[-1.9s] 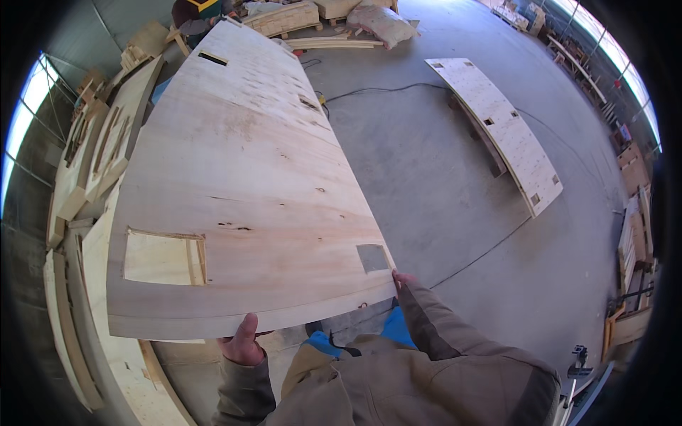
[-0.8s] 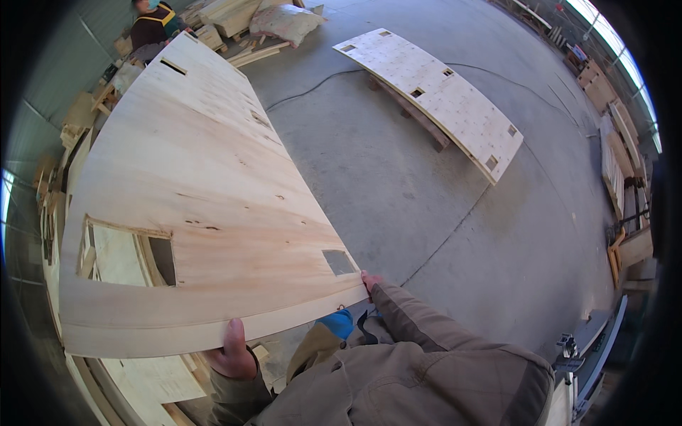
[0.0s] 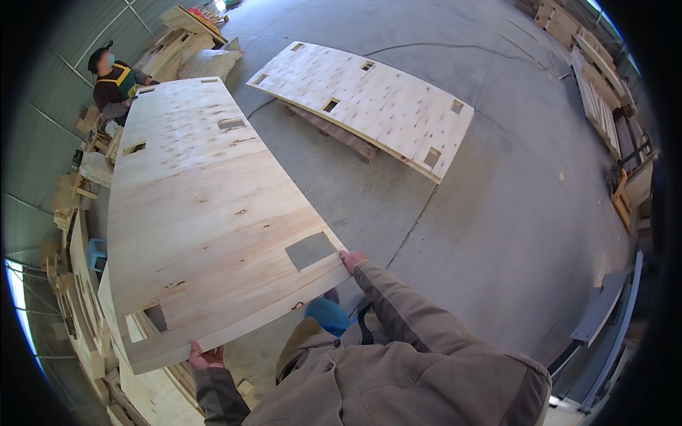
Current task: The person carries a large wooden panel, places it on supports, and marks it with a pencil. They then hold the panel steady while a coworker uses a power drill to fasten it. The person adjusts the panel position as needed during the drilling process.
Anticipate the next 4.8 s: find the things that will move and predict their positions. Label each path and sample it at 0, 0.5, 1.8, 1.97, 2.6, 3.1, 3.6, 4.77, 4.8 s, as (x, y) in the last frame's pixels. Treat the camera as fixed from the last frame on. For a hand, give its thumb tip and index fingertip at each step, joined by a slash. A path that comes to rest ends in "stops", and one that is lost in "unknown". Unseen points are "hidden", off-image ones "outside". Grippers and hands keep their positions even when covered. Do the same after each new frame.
pinkish plywood panel with square cutouts: (192, 176) (270, 140) (379, 92) (379, 92) (379, 92) (406, 110) (404, 118) (277, 81) (277, 81)
left hand: (190, 338)/(195, 332) (306, 283)/(312, 279) (460, 199)/(460, 204) (445, 199)/(445, 204) (428, 279)/(425, 283) (484, 320)/(487, 323) (476, 306)/(477, 308) (454, 303)/(459, 299) (453, 305)/(458, 302)
right hand: (339, 252)/(348, 260) (418, 181)/(425, 188) (502, 148)/(505, 148) (504, 181)/(509, 185) (473, 169)/(472, 160) (436, 163)/(438, 153) (428, 173)/(429, 164) (452, 177)/(448, 171) (449, 177)/(446, 171)

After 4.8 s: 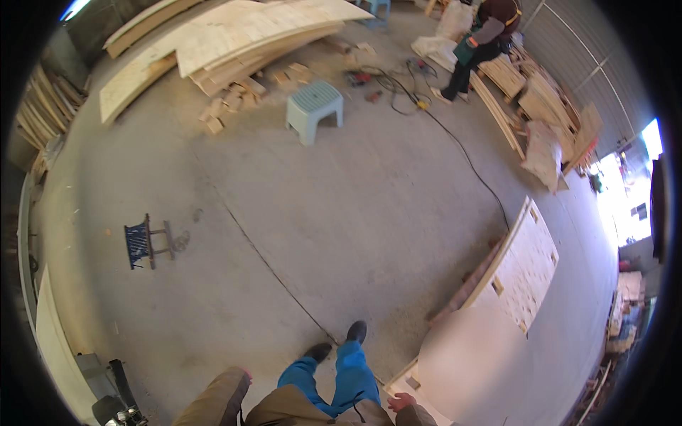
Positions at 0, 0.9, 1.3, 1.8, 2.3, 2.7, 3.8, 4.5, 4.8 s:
plain plywood sheet: (261, 30) (261, 30) (261, 30) (261, 30) (261, 30) (261, 30) (261, 30) (225, 54) (216, 52)
left hand: (246, 369)/(248, 374) (231, 323)/(234, 326) (174, 257)/(180, 258) (146, 239)/(152, 244) (130, 176)/(135, 181) (119, 125)/(120, 128) (176, 47)/(174, 57) (183, 53)/(181, 57) (182, 57)/(182, 59)
right hand: (388, 400)/(394, 397) (400, 238)/(404, 240) (347, 214)/(352, 209) (250, 136)/(258, 137) (235, 105)/(243, 106) (206, 106)/(214, 110) (177, 84)/(180, 92) (175, 87)/(175, 92) (185, 80)/(185, 83)

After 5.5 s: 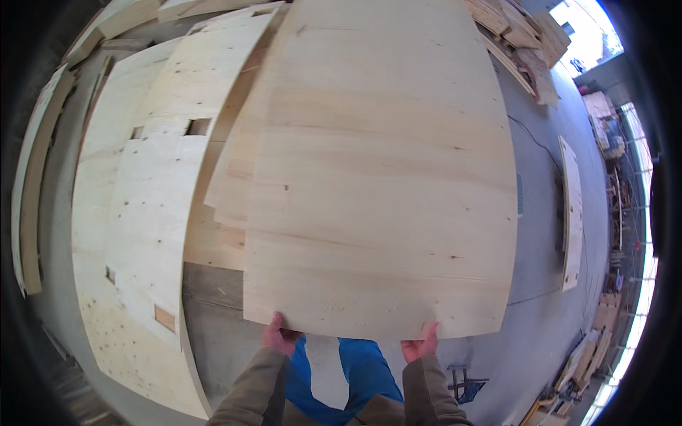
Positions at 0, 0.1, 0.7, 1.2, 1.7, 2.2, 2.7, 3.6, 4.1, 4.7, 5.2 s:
plain plywood sheet: (384, 144) (389, 137) (427, 101) (429, 133) (339, 133) (360, 137) (370, 147) (367, 181) (356, 151) stops
pale plywood template panel with square cutouts: (165, 170) (165, 170) (165, 170) (165, 170) (165, 170) (165, 170) (165, 170) (165, 170) (165, 170) (160, 207) (157, 207)
left hand: (275, 313)/(286, 310) (280, 319)/(291, 315) (308, 332)/(320, 327) (262, 303)/(273, 296) (210, 299)/(220, 293) (238, 305)/(248, 298) (238, 316)/(250, 309) (292, 315)/(300, 316) (264, 353)/(266, 351) (176, 339)/(182, 346) (172, 339)/(178, 338)
right hand: (441, 321)/(423, 311) (451, 325)/(433, 315) (487, 328)/(474, 315) (404, 401)/(418, 376) (230, 417)/(231, 396) (270, 403)/(274, 388) (364, 376)/(362, 360) (396, 316)/(390, 316) (397, 310)/(396, 310) (307, 341)/(311, 337) (272, 334)/(279, 328)

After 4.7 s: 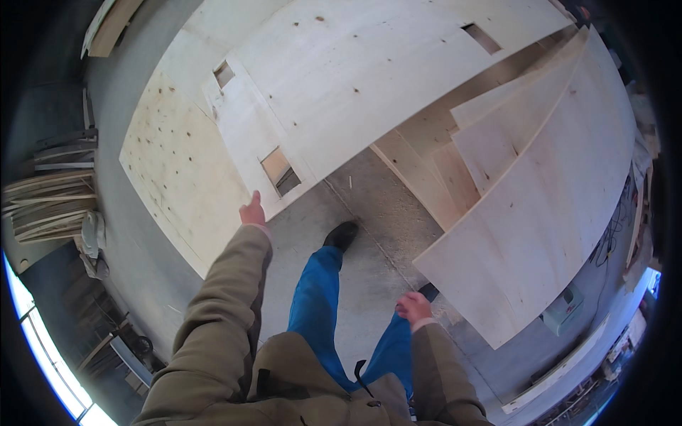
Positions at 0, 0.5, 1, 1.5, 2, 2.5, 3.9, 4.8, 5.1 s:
pale plywood template panel with square cutouts: (373, 59) (376, 57) (409, 16) (549, 54) (590, 209) (555, 236) (500, 251) (505, 248) (506, 247)
left hand: (259, 193)/(256, 202) (257, 191)/(262, 193) (267, 237)/(292, 236) (252, 227)/(307, 241) (384, 269)/(389, 264) (448, 311)/(448, 310) (398, 184)/(382, 190) (379, 214)/(375, 213) (383, 215)/(378, 212)
right hand: (403, 299)/(404, 296) (393, 275)/(398, 272) (322, 233)/(330, 212) (541, 366)/(542, 345) (540, 403)/(543, 384) (515, 354)/(515, 352) (491, 340)/(490, 342) stops

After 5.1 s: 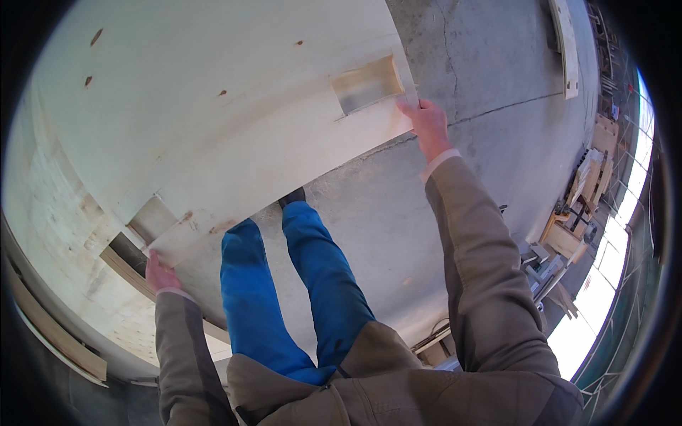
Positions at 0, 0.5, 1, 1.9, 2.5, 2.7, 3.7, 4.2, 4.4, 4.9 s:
right hand: (399, 103)/(403, 105) (401, 104)/(403, 110) (401, 105)/(403, 109) (402, 108)/(410, 117) (401, 106)/(408, 118) (402, 104)/(409, 118) (412, 111)/(411, 118) (413, 115)/(411, 121) stops

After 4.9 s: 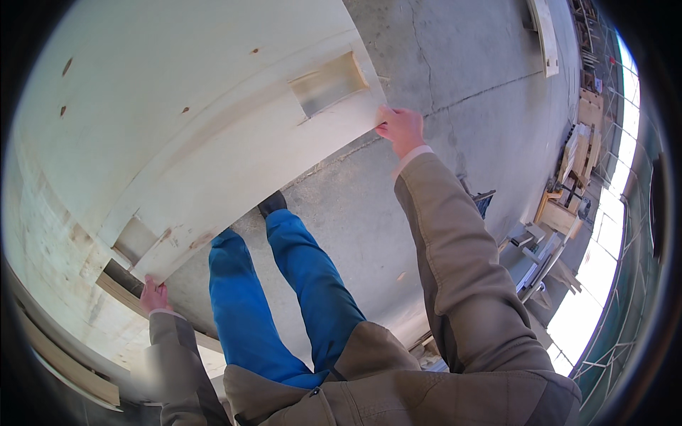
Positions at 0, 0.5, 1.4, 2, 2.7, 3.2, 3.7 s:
right hand: (382, 106)/(379, 113) (360, 90)/(366, 101) (360, 90)/(365, 99) (361, 90)/(362, 95) (363, 94)/(371, 103) (365, 90)/(371, 99) (368, 94)/(384, 104)

